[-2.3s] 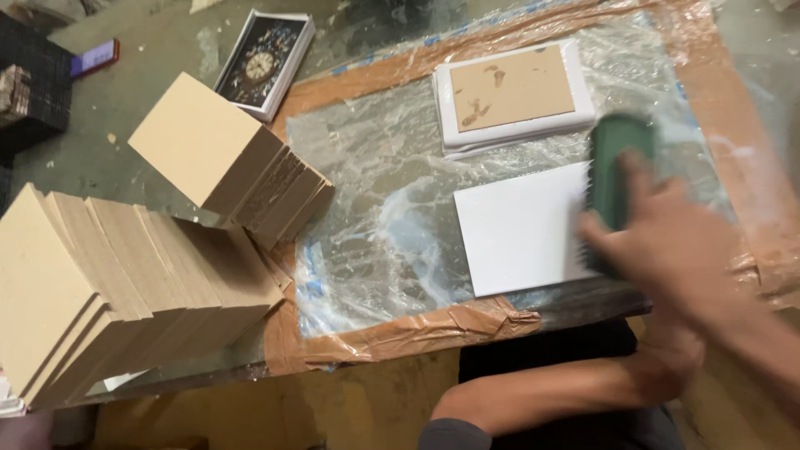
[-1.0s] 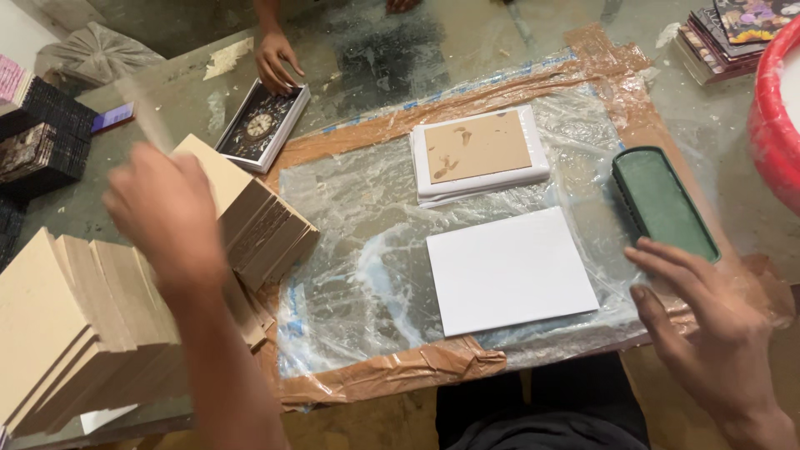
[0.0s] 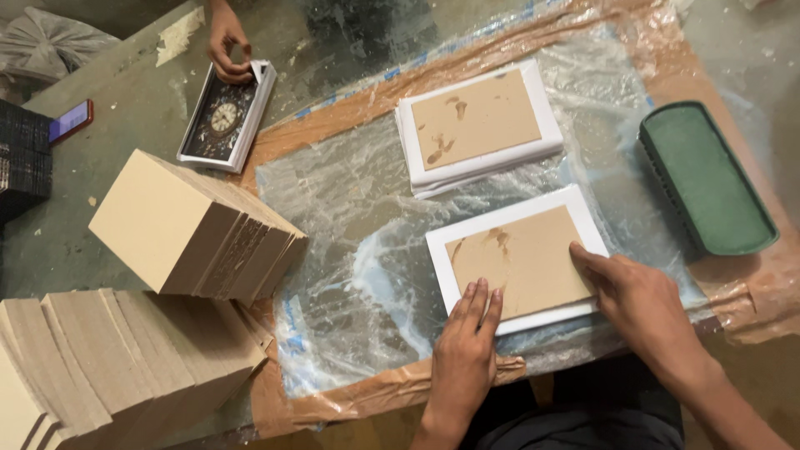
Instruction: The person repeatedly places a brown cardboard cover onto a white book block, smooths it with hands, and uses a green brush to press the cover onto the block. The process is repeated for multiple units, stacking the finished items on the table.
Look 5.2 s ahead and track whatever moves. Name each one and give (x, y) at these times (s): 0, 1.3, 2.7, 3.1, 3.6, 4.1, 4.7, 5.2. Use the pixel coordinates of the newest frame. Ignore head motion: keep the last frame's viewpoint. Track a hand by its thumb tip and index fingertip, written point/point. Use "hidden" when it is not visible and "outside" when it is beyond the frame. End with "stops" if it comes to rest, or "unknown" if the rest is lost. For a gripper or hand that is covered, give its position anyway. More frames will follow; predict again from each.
brown cardboard cover: (520, 265) (514, 266) (516, 266) (515, 269) (509, 268) (510, 264) (471, 123) (468, 128)
white paper sheet: (520, 262) (520, 262) (519, 263) (520, 266) (511, 268) (519, 261) (471, 121) (468, 127)
left hand: (482, 333)/(497, 290) (467, 296)/(432, 266) (472, 350)/(469, 314) (462, 340)/(461, 322) (470, 322)/(455, 287) (490, 311)/(443, 263) (437, 150)/(396, 113) (464, 244)/(424, 183)
right hand: (594, 277)/(576, 246) (539, 298)/(524, 262) (538, 297)/(523, 264) (537, 299)/(523, 267) (543, 295)/(535, 259) (534, 292)/(525, 259) (662, 294)/(655, 259) (679, 200)/(710, 156)

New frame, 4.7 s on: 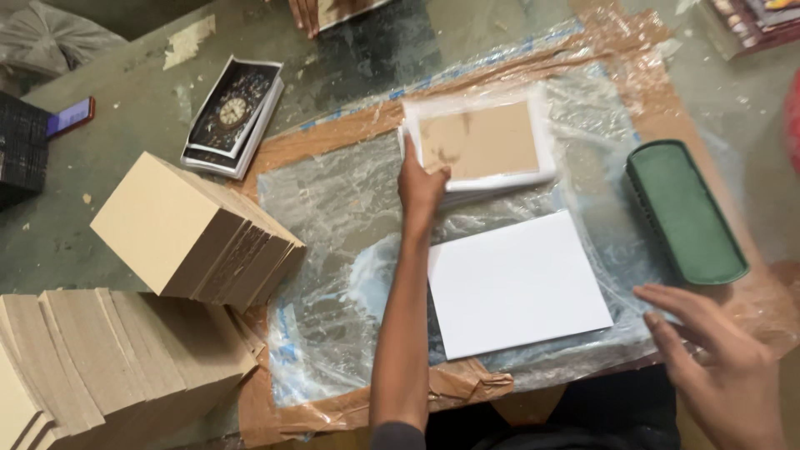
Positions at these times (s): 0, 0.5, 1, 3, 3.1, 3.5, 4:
green brush: (686, 212) (686, 212) (685, 160) hidden (677, 199) stops
brown cardboard cover: (155, 221) (155, 221) (155, 221) (155, 221) (164, 214) (171, 199) (483, 249)
left hand: (443, 166)/(406, 125) (463, 258)/(429, 196) (451, 335)/(430, 256) (229, 231)/(153, 226) (220, 194)/(194, 231) (221, 188)/(190, 209) (418, 323)/(424, 287)
right hand: (649, 319)/(644, 287) (668, 233)/(698, 195) (640, 182)/(683, 171) unknown

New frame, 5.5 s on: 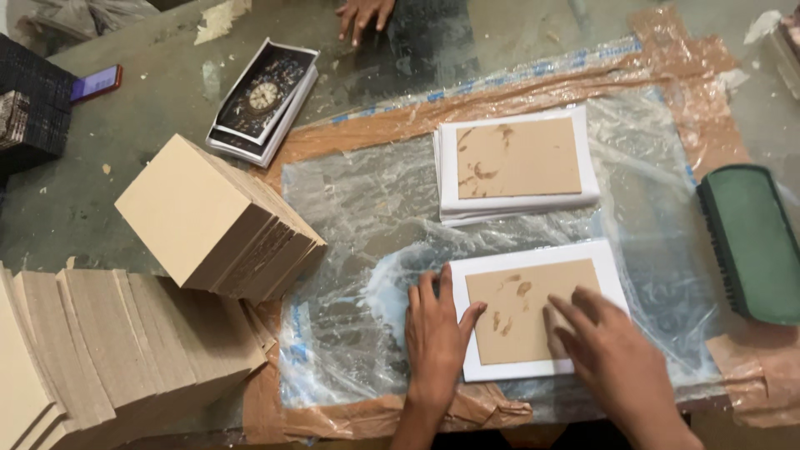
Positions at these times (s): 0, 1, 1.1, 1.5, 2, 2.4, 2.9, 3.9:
left hand: (484, 307)/(445, 266) (481, 303)/(450, 273) (481, 303)/(451, 279) (484, 318)/(448, 281) (483, 341)/(449, 303) (480, 341)/(450, 304) (467, 308)/(434, 278) (502, 347)/(456, 294)
right hand: (561, 337)/(555, 297) (557, 341)/(549, 298) (556, 340)/(550, 297) (552, 337)/(545, 294) (550, 329)/(546, 295) (542, 325)/(545, 293) (546, 329)/(545, 297) (569, 339)/(555, 300)

